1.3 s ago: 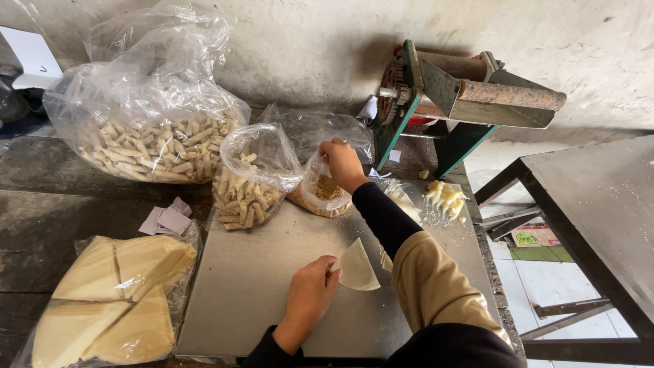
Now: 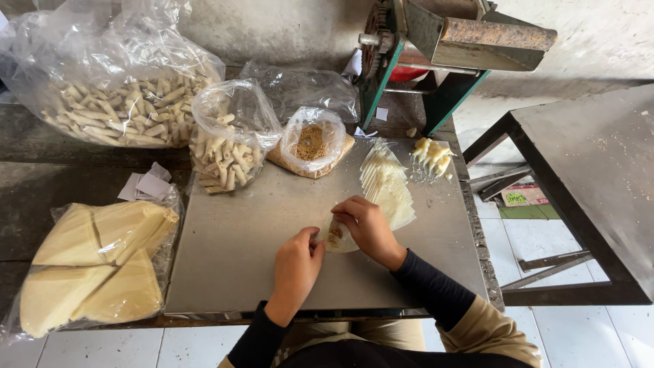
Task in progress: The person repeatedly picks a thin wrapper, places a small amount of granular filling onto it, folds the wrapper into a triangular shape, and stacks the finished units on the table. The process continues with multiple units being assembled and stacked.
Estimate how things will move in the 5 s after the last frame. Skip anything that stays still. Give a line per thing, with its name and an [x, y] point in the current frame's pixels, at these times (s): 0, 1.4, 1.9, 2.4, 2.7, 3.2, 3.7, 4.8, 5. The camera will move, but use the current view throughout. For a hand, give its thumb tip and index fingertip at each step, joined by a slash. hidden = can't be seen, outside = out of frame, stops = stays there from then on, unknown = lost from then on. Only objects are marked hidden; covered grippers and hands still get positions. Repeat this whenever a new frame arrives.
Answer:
small white paper scoop: [338, 227] [305, 137] stops
thin triangular pastry wrapper: [338, 238] [345, 234] [340, 224] [339, 226] [336, 224] [337, 222] [337, 220] [333, 200] [339, 203]
left hand: [322, 243]/[317, 230] [336, 240]/[332, 230] [336, 240]/[335, 237] [330, 241]/[329, 237] [334, 231]/[328, 223] [334, 228]/[326, 228] [334, 225]/[328, 220] [326, 192]/[322, 188] [331, 192]/[327, 191]
right hand: [341, 216]/[336, 211] [359, 244]/[367, 241] [344, 247]/[345, 237] [342, 250]/[341, 238] [340, 232]/[345, 228] [340, 227]/[348, 224] [342, 223]/[347, 220] [333, 191]/[343, 185] [341, 177]/[349, 174]

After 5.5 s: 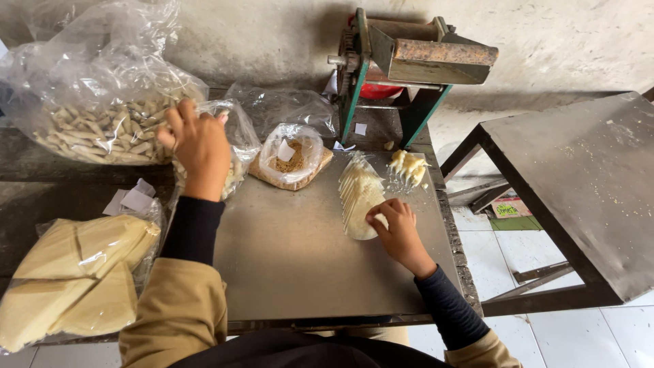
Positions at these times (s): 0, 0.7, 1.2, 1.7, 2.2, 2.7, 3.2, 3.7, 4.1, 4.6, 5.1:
small white paper scoop: [285, 151] [285, 151] [285, 151] [290, 153] [297, 143] [298, 158] [321, 173] [324, 228] [341, 217] [295, 156] [295, 156]
thin triangular pastry wrapper: hidden [357, 217] [357, 206] [333, 230] [333, 232] [333, 232] [330, 232] [325, 238] [328, 234] stops
left hand: [230, 118]/[216, 120] [350, 224]/[348, 216] [332, 208]/[337, 216] [324, 220]/[311, 233] [318, 229]/[313, 229] [317, 233]/[310, 229] [311, 238]/[306, 230] [309, 238]/[305, 229] [311, 237]/[307, 229] [317, 233]/[316, 224] [321, 237]/[314, 228]
right hand: [367, 222]/[369, 216] [359, 225]/[361, 220] [356, 185]/[353, 183] [291, 150]/[295, 142] [298, 132]/[296, 130] [295, 150]/[295, 144] [318, 164]/[318, 163] [328, 222]/[326, 217] [344, 208]/[341, 207] [335, 204]/[342, 197] [347, 239]/[352, 238]

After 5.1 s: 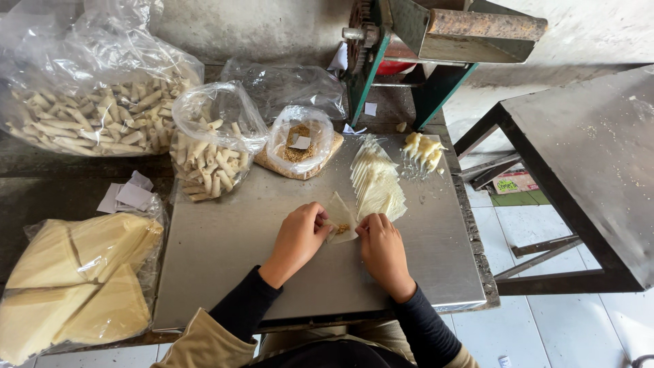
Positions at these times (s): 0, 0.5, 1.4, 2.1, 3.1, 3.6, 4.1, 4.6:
thin triangular pastry wrapper: [340, 222] [337, 214] [335, 214] [332, 211] [333, 215] [329, 192] hidden hidden
left hand: [331, 227]/[324, 218] [332, 233]/[328, 222] [331, 224]/[323, 222] [328, 216]/[323, 216] [327, 219]/[324, 218] [325, 180]/[317, 176] [278, 133]/[266, 131] [347, 213]/[353, 200]
right hand: [358, 228]/[363, 227] [342, 239]/[337, 228] [341, 227]/[343, 223] [338, 217]/[343, 214] [338, 218]/[341, 213] [330, 176]/[340, 171] [373, 199]/[376, 195] [371, 211]/[370, 209]

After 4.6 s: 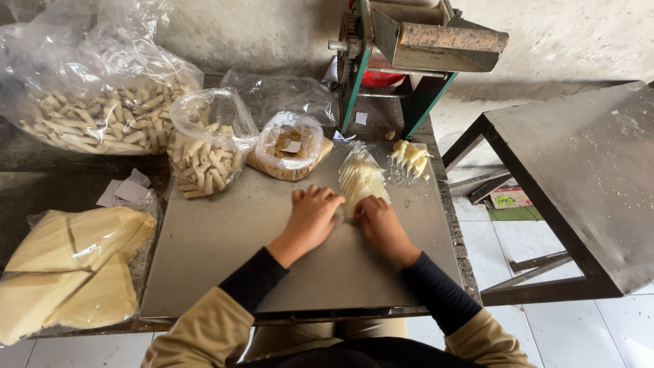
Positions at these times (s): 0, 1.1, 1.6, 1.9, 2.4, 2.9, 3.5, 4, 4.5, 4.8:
small white paper scoop: [291, 146] [292, 151] [290, 140] [291, 144] [306, 140] [331, 221] [318, 228] [310, 121] [286, 140] [286, 140]
thin triangular pastry wrapper: [358, 202] [326, 226] [326, 226] [328, 228] [326, 228] [325, 236] [319, 234] [325, 229] stops
left hand: [336, 215]/[342, 203] [310, 222]/[308, 218] [311, 223]/[307, 218] [310, 230]/[306, 222] [310, 231]/[303, 219] [306, 236]/[301, 221] [305, 236]/[302, 223] [311, 221]/[310, 219] [315, 235]/[314, 231] [317, 236]/[315, 233]
right hand: [360, 215]/[359, 213] [299, 152]/[302, 143] [292, 126]/[286, 125] [290, 132]/[286, 125] [303, 133]/[300, 129] [330, 210]/[326, 208] [334, 230]/[322, 223] [315, 129]/[317, 120] [341, 240]/[350, 233] [338, 237]/[343, 230]

